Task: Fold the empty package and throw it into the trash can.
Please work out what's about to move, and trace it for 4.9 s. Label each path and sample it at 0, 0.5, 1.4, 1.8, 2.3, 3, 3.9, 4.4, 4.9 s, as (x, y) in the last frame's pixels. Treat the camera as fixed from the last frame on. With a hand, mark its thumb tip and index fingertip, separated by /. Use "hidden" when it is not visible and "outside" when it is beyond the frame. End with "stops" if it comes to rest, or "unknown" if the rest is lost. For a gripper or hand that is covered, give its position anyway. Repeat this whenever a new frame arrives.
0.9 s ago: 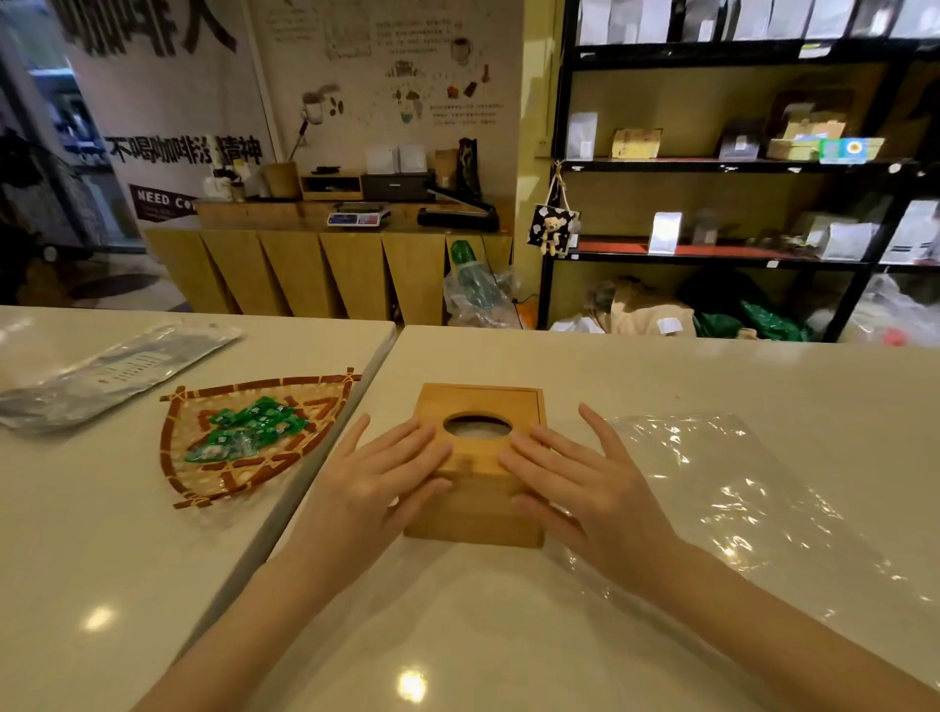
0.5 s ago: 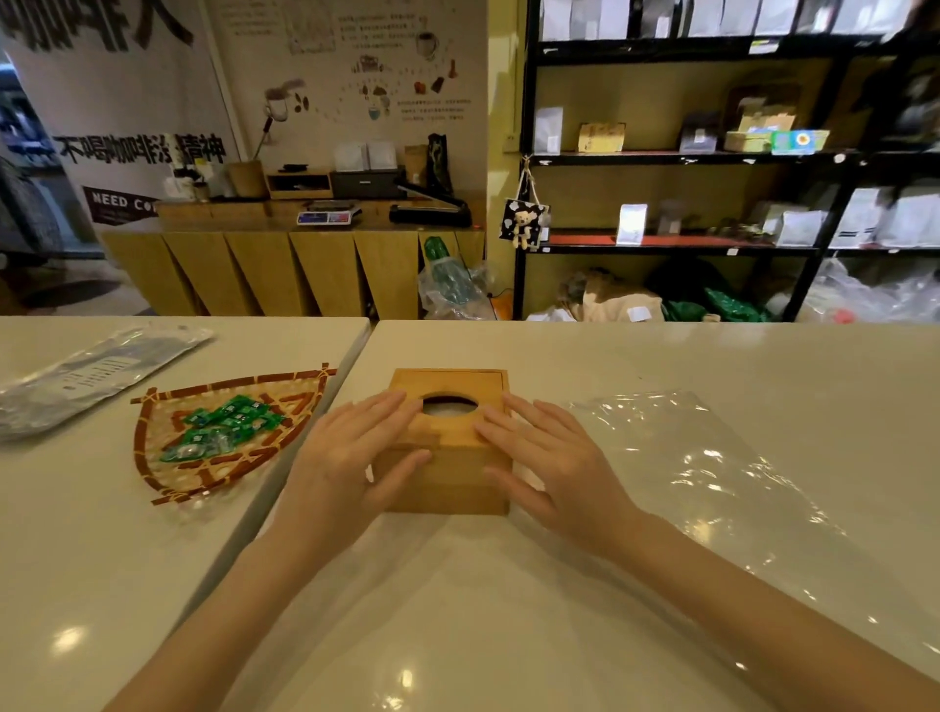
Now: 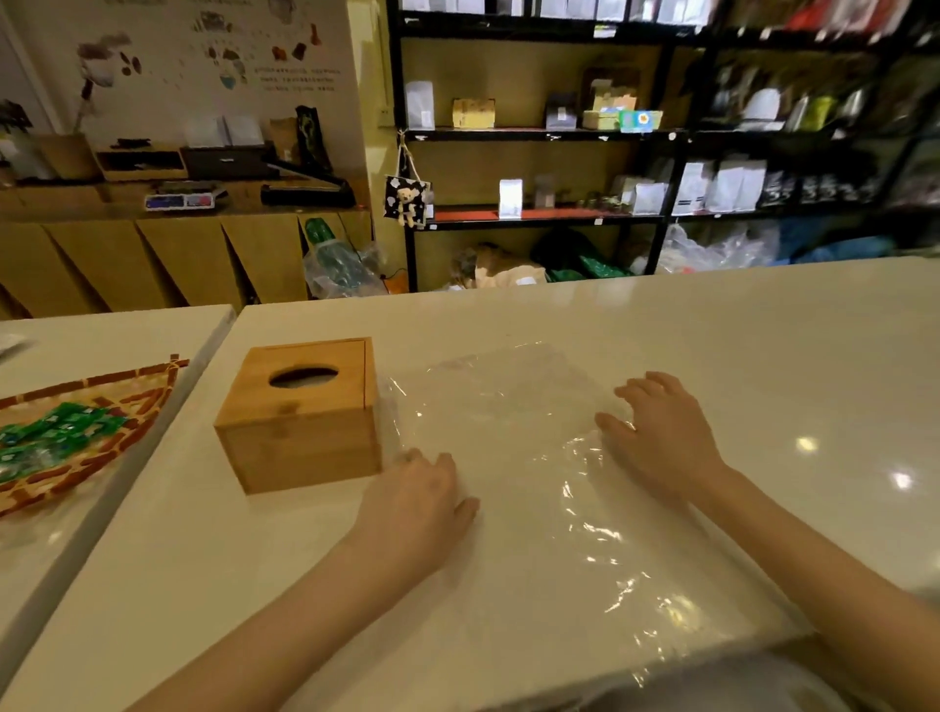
clear plastic tissue package: (546, 492) (549, 486) (561, 420) (575, 360) (595, 294) (559, 385) (553, 457) outside outside
left hand: (478, 484)/(448, 465) (474, 481)/(453, 415) (443, 323)/(438, 299) (496, 249)/(506, 242) (445, 251)/(467, 266) (464, 332)/(436, 291) (459, 416)/(450, 421) outside outside
right hand: (600, 410)/(617, 395) (638, 432)/(644, 406) (708, 324)/(705, 304) (672, 310)/(671, 246) (671, 239)/(655, 230) (637, 317)/(642, 273) (660, 361)/(651, 366) (537, 596)/(492, 612) outside

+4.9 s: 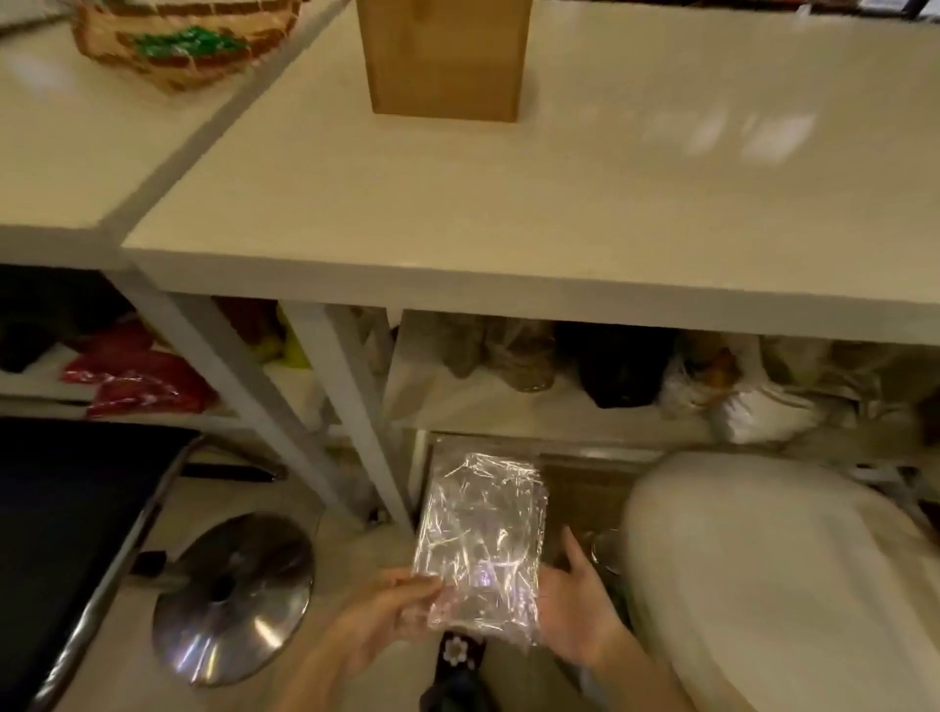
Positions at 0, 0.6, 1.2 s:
clear plastic tissue package: (482, 540) (474, 522) (471, 519)
left hand: (452, 596)/(448, 597) (450, 543)/(455, 532) (457, 543)/(454, 536)
right hand: (544, 522)/(491, 542) (498, 555)/(494, 550) (500, 536)/(504, 532)

